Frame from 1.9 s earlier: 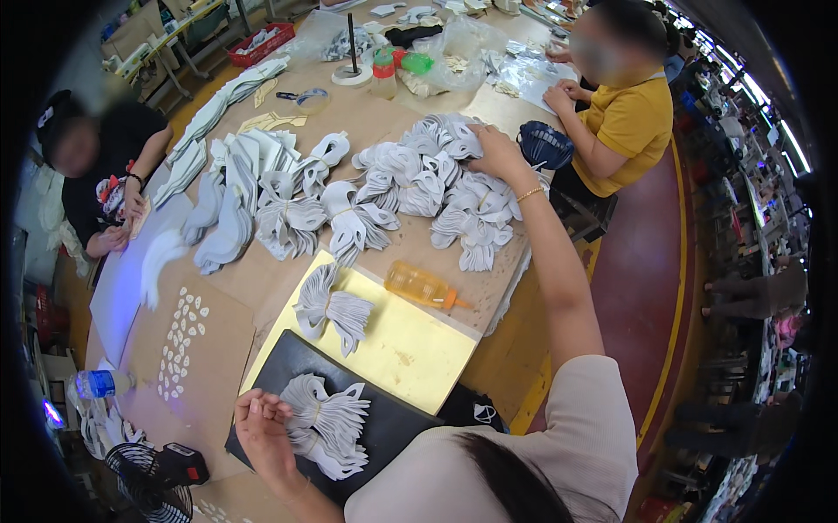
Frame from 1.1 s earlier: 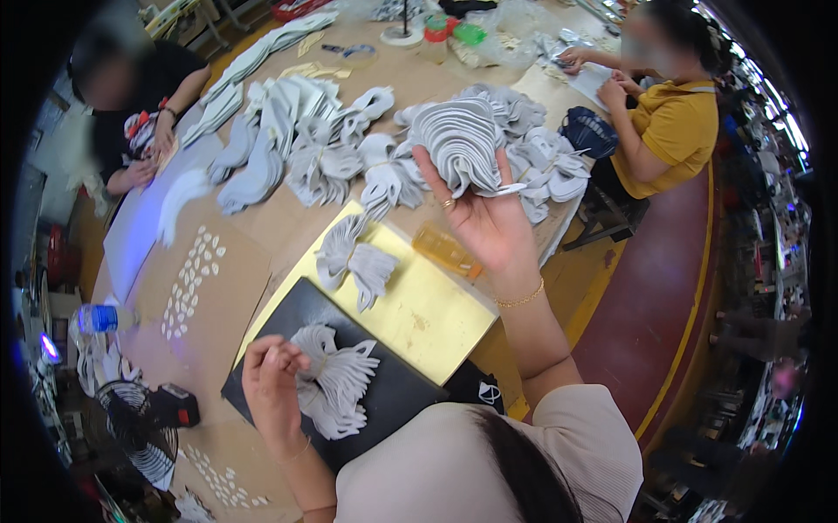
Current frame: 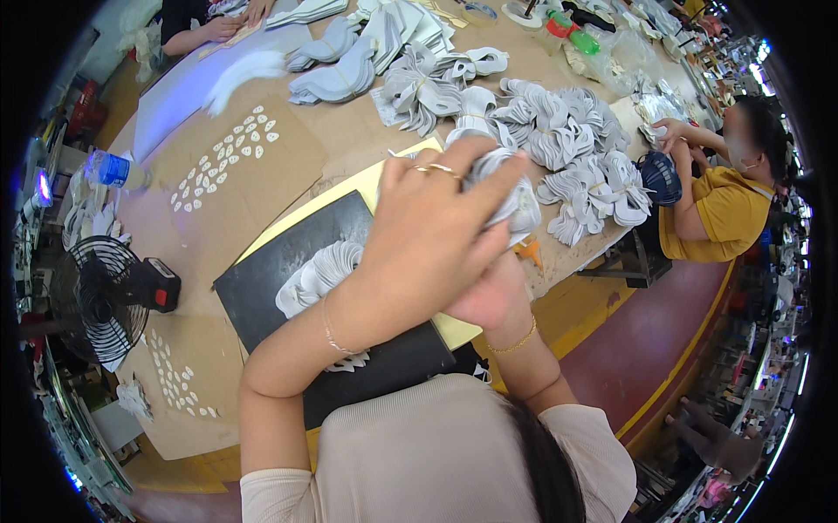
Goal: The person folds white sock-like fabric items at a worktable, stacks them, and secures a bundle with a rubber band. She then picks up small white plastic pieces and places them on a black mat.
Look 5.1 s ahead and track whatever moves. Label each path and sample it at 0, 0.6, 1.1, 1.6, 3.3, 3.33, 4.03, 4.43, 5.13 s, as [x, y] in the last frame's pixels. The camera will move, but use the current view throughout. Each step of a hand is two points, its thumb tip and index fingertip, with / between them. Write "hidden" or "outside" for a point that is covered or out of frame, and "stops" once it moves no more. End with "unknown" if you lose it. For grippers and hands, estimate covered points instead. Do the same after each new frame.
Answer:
banded bundle of white fabric pieces: [500, 190] [385, 124] [436, 133] [442, 133] [452, 131] stops
banded bundle of white fabric pieces: [613, 183] [613, 183] [613, 183] [613, 183] [615, 184] [618, 185] [611, 181] [600, 207] [389, 130]
left hand: [489, 217]/[513, 156] [356, 84]/[367, 87] [409, 120]/[410, 102] [423, 168]/[405, 128] [418, 170]/[401, 127] [414, 171]/[397, 126] [515, 215]/[554, 160] [543, 248]/[575, 169] [388, 114]/[369, 121]
right hand: [476, 191]/[423, 192] [573, 219]/[535, 216] [513, 186]/[512, 174] [557, 116]/[567, 101] [610, 217]/[625, 185] [613, 211]/[627, 185] [659, 174]/[627, 163] [639, 191]/[604, 181] [645, 195]/[619, 191]

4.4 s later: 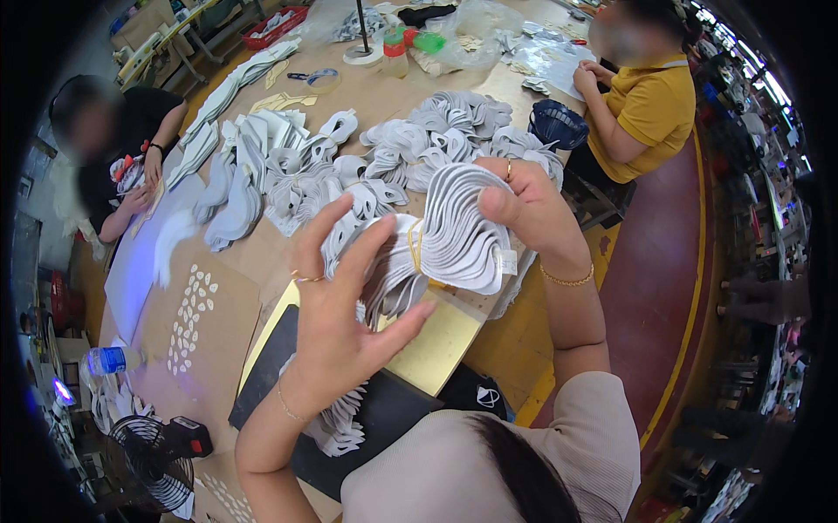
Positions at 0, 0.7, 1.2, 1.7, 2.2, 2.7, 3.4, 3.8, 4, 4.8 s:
banded bundle of white fabric pieces: [435, 242] [298, 234] [297, 231] [298, 230] [300, 231] [300, 231] [302, 230] [302, 234] [317, 250] [317, 250]
banded bundle of white fabric pieces: [486, 181] [486, 181] [486, 181] [486, 179] [480, 195] [485, 193] [444, 120] [294, 119] [290, 195] [297, 212]
left hand: [417, 300]/[392, 224] [289, 222]/[283, 231] [297, 223]/[291, 244] [293, 222]/[289, 241] [295, 222]/[289, 240] [295, 222]/[290, 240] [303, 219]/[292, 236] [298, 221]/[302, 244] [271, 211]/[307, 241] [277, 221]/[301, 233]
right hand: [470, 198]/[445, 202] [523, 170]/[501, 180] [534, 184]/[530, 169] [502, 194]/[504, 173] [476, 227]/[498, 170] [518, 214]/[520, 167] [465, 151]/[489, 130] [310, 156]/[333, 122] [308, 242]/[300, 209] [494, 234]/[493, 217]

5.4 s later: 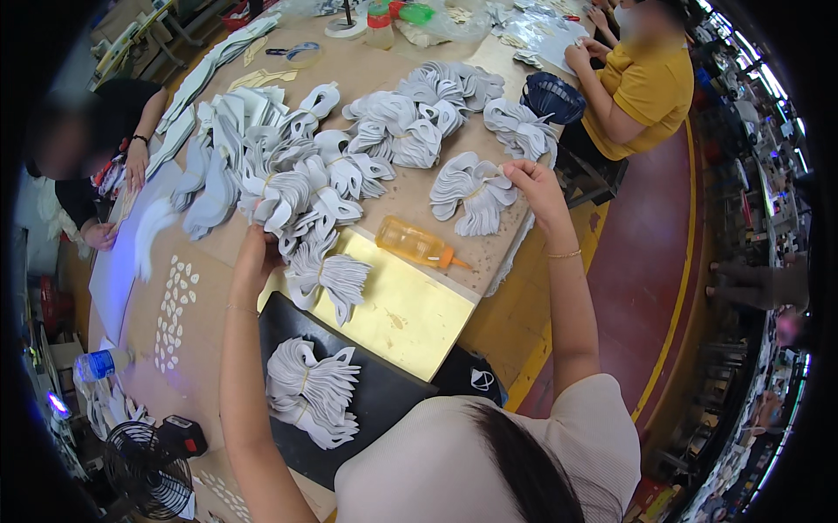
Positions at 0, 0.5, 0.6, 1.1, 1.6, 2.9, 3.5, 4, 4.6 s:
banded bundle of white fabric pieces: [473, 192] [475, 190] [474, 190] [468, 187] [364, 342] [382, 341] stops
banded bundle of white fabric pieces: [520, 131] [520, 131] [520, 131] [520, 131] [520, 131] [520, 181] [466, 218] [497, 194] [499, 179]
left hand: [256, 211]/[275, 227] [254, 213]/[274, 224] [255, 211]/[276, 220] [245, 206]/[280, 227] [246, 206]/[279, 225] [250, 215]/[279, 226] [256, 217]/[275, 234] [256, 220]/[279, 230] [321, 295]/[288, 263]
right hand: [505, 167]/[501, 171] [510, 157]/[505, 159] [505, 158]/[504, 153] [466, 193]/[487, 132] [388, 367]/[375, 318] [500, 197]/[512, 164] [472, 224]/[454, 211] [496, 216]/[504, 165] [509, 199]/[529, 149]

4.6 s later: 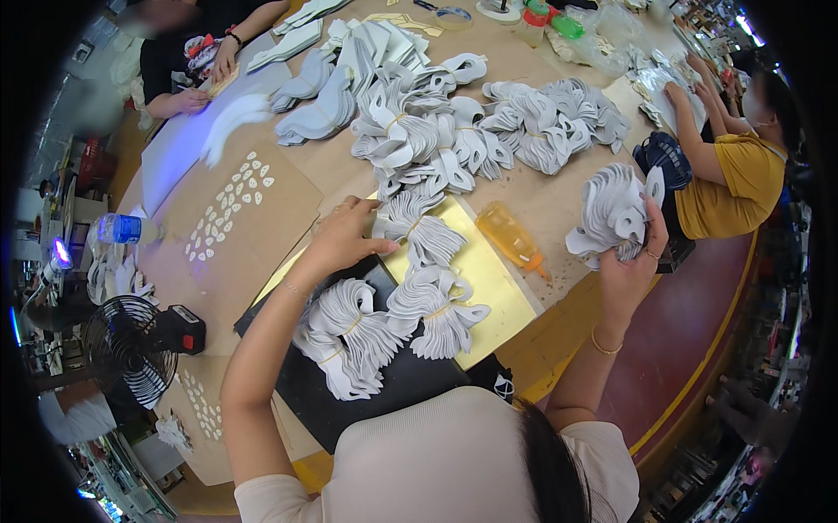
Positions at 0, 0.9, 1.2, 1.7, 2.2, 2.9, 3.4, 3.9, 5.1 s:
banded bundle of white fabric pieces: [416, 229] [551, 219] [592, 224] [576, 207] [586, 216] stops
banded bundle of white fabric pieces: [615, 213] [674, 253] [702, 246] [601, 207] [614, 206] [642, 197] stops
banded bundle of white fabric pieces: [551, 144] [551, 144] [551, 144] [551, 144] [551, 144] [552, 162] [476, 227] [491, 232] [610, 215]
left hand: [396, 248]/[372, 205] [529, 212]/[513, 158] [592, 208]/[580, 188] [586, 201]/[574, 192] [571, 260]/[582, 211] [482, 239]/[495, 168] [472, 232]/[481, 181] [469, 229]/[479, 185] [603, 258]/[620, 218]
right hand: [609, 233]/[646, 198] [656, 257]/[697, 256] [679, 245]/[716, 245] [610, 209]/[615, 187] [599, 176]/[614, 151] [599, 182]/[586, 136] [579, 230]/[546, 173] [554, 249]/[572, 195] [624, 193]/[627, 182]

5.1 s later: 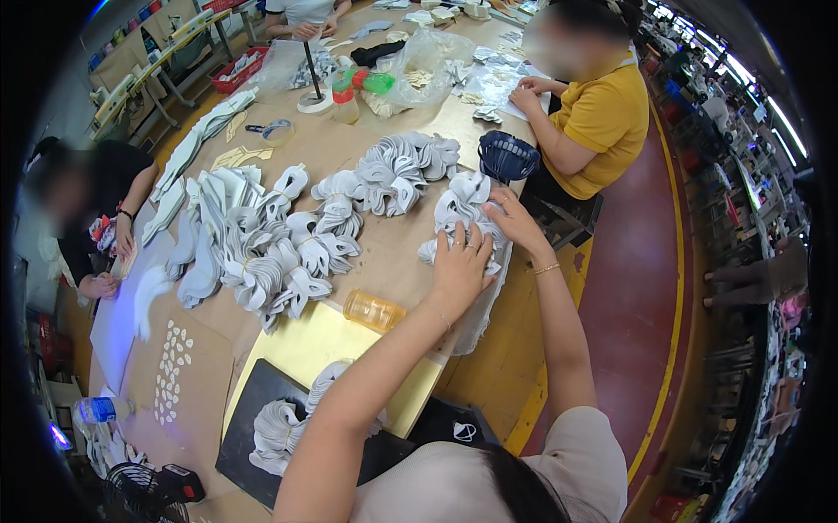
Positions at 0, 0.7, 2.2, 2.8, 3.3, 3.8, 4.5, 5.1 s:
banded bundle of white fabric pieces: [474, 238] [462, 255] stops
banded bundle of white fabric pieces: [389, 183] [388, 183] [325, 323] [316, 337] [272, 346] [276, 337] [273, 343] [273, 343]
left hand: [493, 276]/[488, 233] [467, 321]/[459, 264] [332, 333]/[303, 283] [288, 308]/[292, 288] [235, 328]/[247, 323] [252, 322]/[234, 318] [241, 317]/[223, 293] [289, 282]/[268, 249]
right hand: [486, 207]/[485, 195] [423, 194]/[421, 169] [358, 297]/[341, 331] [346, 316]/[349, 360] [396, 160]/[399, 149] [392, 160]/[394, 154] [277, 257]/[272, 252] [306, 223]/[298, 216]

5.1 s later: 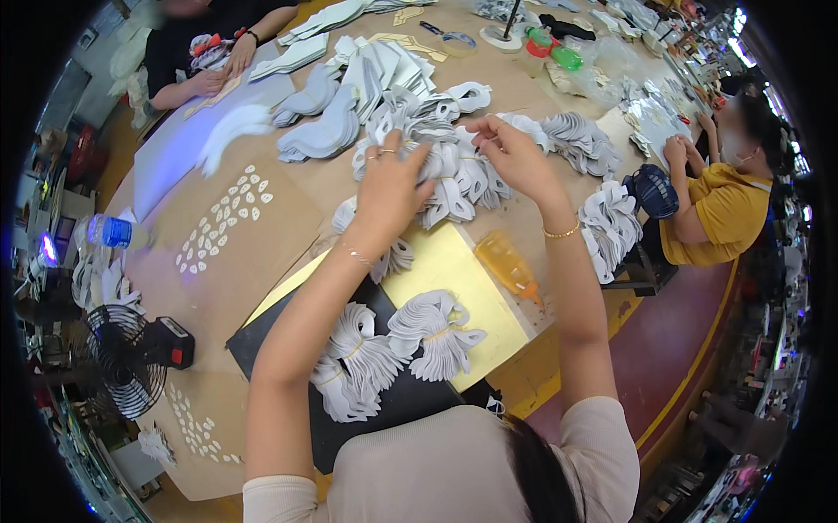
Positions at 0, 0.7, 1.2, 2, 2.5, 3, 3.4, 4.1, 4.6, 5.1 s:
banded bundle of white fabric pieces: [452, 190] [431, 184] [435, 188] [439, 174] [565, 253] [660, 334] [642, 329] [577, 274] [563, 260] [551, 262]
banded bundle of white fabric pieces: [393, 150] [294, 142] [308, 178] [292, 173] [401, 196] [390, 185] stops
left hand: [429, 186]/[427, 143] [279, 144]/[279, 122] [286, 180]/[283, 154] [281, 184]/[271, 156] [399, 219]/[409, 183] [533, 260]/[562, 229] [546, 278]/[568, 257] [542, 232]/[563, 213] [502, 297]/[516, 262] [476, 274]/[488, 246]
right hand: [480, 140]/[472, 129] [424, 188]/[449, 140] [425, 201]/[446, 162] [431, 195]/[452, 156] [599, 241]/[535, 214] [689, 360]/[670, 297] [667, 355]/[649, 303] [567, 291]/[578, 258] [549, 286]/[560, 263] [535, 258]/[549, 230]

